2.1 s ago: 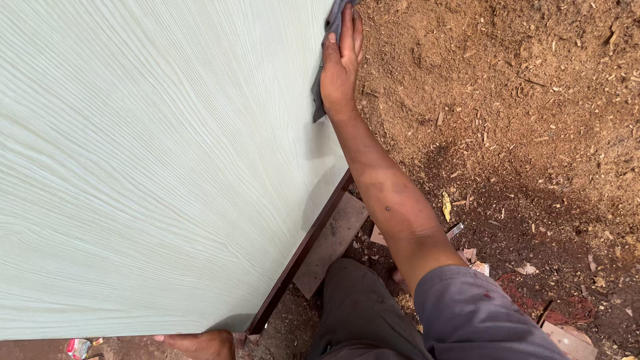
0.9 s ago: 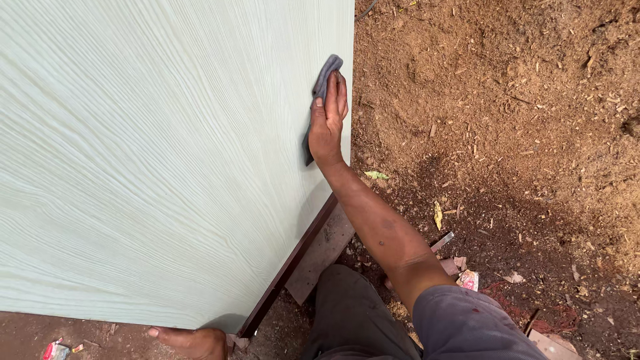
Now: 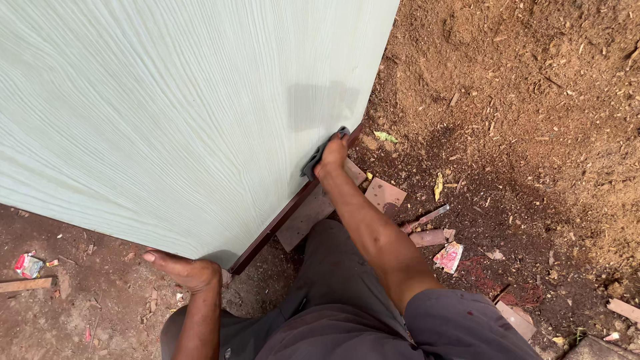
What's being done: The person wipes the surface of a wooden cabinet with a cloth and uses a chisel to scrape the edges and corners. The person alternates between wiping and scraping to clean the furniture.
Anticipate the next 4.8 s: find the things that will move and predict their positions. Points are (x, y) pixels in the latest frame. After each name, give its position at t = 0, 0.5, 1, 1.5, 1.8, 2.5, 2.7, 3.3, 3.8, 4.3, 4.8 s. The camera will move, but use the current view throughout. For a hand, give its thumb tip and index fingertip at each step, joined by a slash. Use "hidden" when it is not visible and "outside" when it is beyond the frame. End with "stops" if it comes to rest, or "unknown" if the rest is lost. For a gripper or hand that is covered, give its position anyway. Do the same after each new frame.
grey-blue cloth: (320, 151) (319, 143) (322, 104) (213, 216) (159, 90) (218, 321) (220, 345) (246, 325) (262, 312) (274, 309) (269, 320)
wooden-handled chisel: (415, 223) (415, 223) (415, 223) (415, 223) (415, 223) (415, 223) (415, 223) (420, 213) (418, 217) (404, 165) (399, 115)
left hand: (170, 249)/(156, 242) (145, 257)/(155, 225) (176, 255)/(150, 254) (139, 278)/(143, 244) (136, 282)/(144, 247) (185, 344)/(189, 293) (208, 334)/(210, 303) (258, 319)/(249, 307) (278, 315)/(259, 296) (286, 317)/(267, 294) (279, 328)/(263, 303)
right hand: (334, 136)/(340, 133) (326, 134)/(334, 122) (339, 96)/(353, 73) (217, 236)/(210, 222) (171, 144)/(140, 122) (228, 321)/(215, 297) outside/(214, 330) (409, 206)/(421, 212) (416, 210)/(428, 208) (393, 153)/(401, 127) (382, 110)/(382, 85)

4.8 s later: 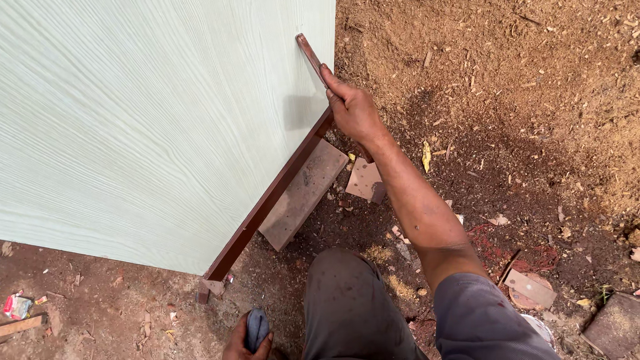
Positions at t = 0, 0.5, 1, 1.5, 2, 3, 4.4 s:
grey-blue cloth: (257, 328) (262, 323) (262, 321) (259, 333) (252, 260) (245, 38) (222, 359)
wooden-handled chisel: (332, 95) (324, 83) (326, 78) (362, 170) (391, 177) stops
left hand: (268, 335)/(249, 312) (273, 334)/(255, 311) (273, 329)/(255, 306) (270, 330)/(253, 309) (226, 269)/(243, 244) (257, 308)/(253, 303) outside/(206, 352)
right hand: (323, 96)/(318, 71) (319, 100)/(312, 76) (319, 87)/(315, 59) (354, 158)/(360, 136) (263, 276)/(252, 239) (239, 27)/outside (215, 323)/(209, 305)

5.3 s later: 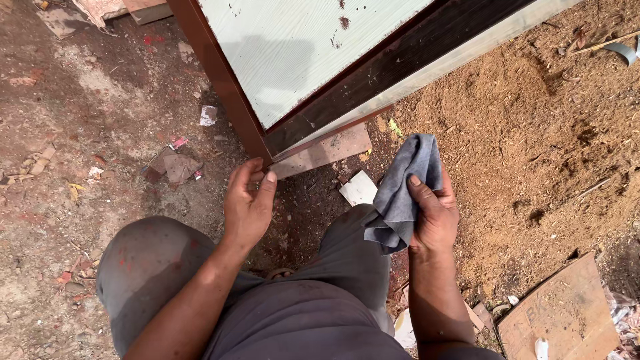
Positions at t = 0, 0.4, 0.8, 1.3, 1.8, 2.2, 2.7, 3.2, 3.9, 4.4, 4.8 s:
grey-blue cloth: (403, 192) (352, 216) (346, 207) (342, 152) (347, 118) (376, 104) (377, 109) (334, 125) (252, 167) (271, 210) (301, 200)
left hand: (272, 175)/(264, 162) (240, 150)/(243, 147) (245, 139)/(237, 139) (260, 123)/(262, 115) (280, 113)/(271, 101) (267, 111)/(258, 108) (265, 110)/(256, 106) (250, 119)/(247, 115) (208, 130)/(239, 127) (176, 148)/(203, 149) (275, 168)/(277, 162)
right hand: (412, 182)/(419, 156) (365, 189)/(357, 177) (354, 184)/(349, 177) (354, 138)/(355, 133) (365, 110)/(367, 105) (397, 95)/(393, 89) (398, 97)/(391, 89) (356, 113)/(347, 108) (275, 148)/(273, 142) (291, 181)/(275, 176) (324, 174)/(311, 169)

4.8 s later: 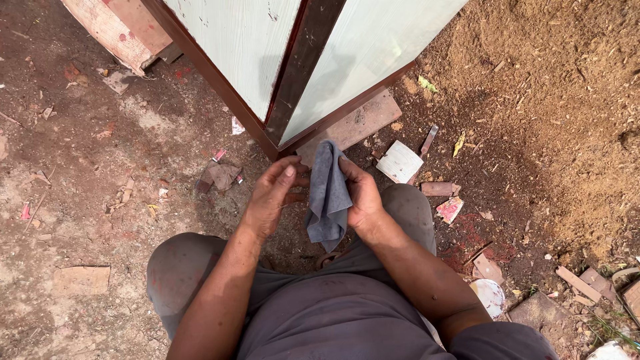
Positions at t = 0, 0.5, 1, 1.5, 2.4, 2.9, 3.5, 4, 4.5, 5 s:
grey-blue cloth: (327, 195) (334, 185) (372, 113) (378, 85) (344, 122) (275, 171) (314, 175) (275, 162) (323, 130) (277, 131)
left hand: (288, 172)/(295, 163) (335, 183)/(335, 169) (343, 181)/(336, 151) (338, 182)/(327, 158) (316, 173)/(308, 151) (214, 163)/(209, 148) (172, 183)/(169, 170) (204, 185)/(201, 170) (198, 185)/(196, 170) (222, 161)/(239, 163)
right hand: (344, 163)/(330, 161) (342, 169)/(341, 155) (406, 95)/(412, 92) (405, 64)/(410, 61) (372, 99)/(374, 97) (296, 148)/(297, 136) (330, 153)/(319, 140) (299, 142)/(302, 138) (334, 106)/(339, 86) (251, 167)/(227, 147)

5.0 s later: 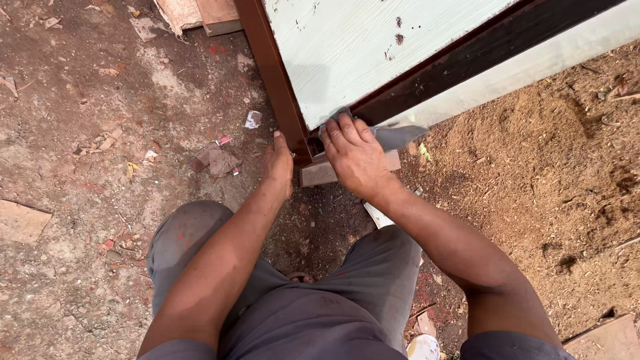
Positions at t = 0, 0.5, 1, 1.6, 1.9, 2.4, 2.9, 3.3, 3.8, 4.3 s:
grey-blue cloth: (378, 132) (350, 143) (356, 146) (404, 130) (473, 117) outside outside (454, 127) outside outside
left hand: (278, 134)/(278, 143) (265, 127)/(293, 131) (272, 124)/(295, 132) (269, 119)/(286, 128) (270, 113)/(286, 126) (276, 116)/(286, 133) (276, 120)/(283, 138) (278, 117)/(294, 135) (273, 114)/(282, 130) (276, 108)/(284, 122)
right hand: (335, 150)/(323, 124) (318, 161)/(309, 140) (322, 165)/(315, 145) (364, 139)/(350, 122) (443, 104)/(425, 76) outside outside (413, 133)/(412, 102) outside outside

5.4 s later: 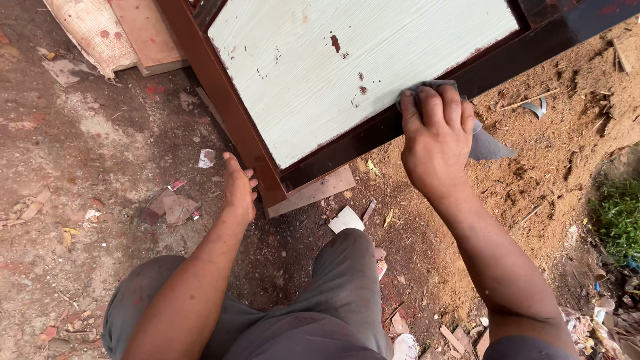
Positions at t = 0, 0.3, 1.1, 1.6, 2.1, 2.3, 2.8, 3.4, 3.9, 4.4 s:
grey-blue cloth: (470, 128) (324, 188) outside (397, 155) (373, 211) (359, 190) (367, 216) (400, 216) (425, 251) (404, 266)
left hand: (225, 154)/(233, 160) (216, 158)/(224, 164) (219, 151)/(222, 160) (223, 150)/(226, 159) (241, 154)/(226, 156) (295, 178)/(276, 163) (376, 234)/(371, 223) (408, 242)/(410, 221) (403, 254)/(401, 238) (380, 269)/(377, 250)
right hand: (403, 130)/(396, 104) (284, 199)/(277, 176) (636, 9)/outside (357, 169)/(347, 143) (391, 192)/(380, 166) (374, 187)/(373, 162) (388, 212)/(368, 195) (401, 215)/(391, 206) (423, 242)/(418, 237) (382, 245)/(385, 245)

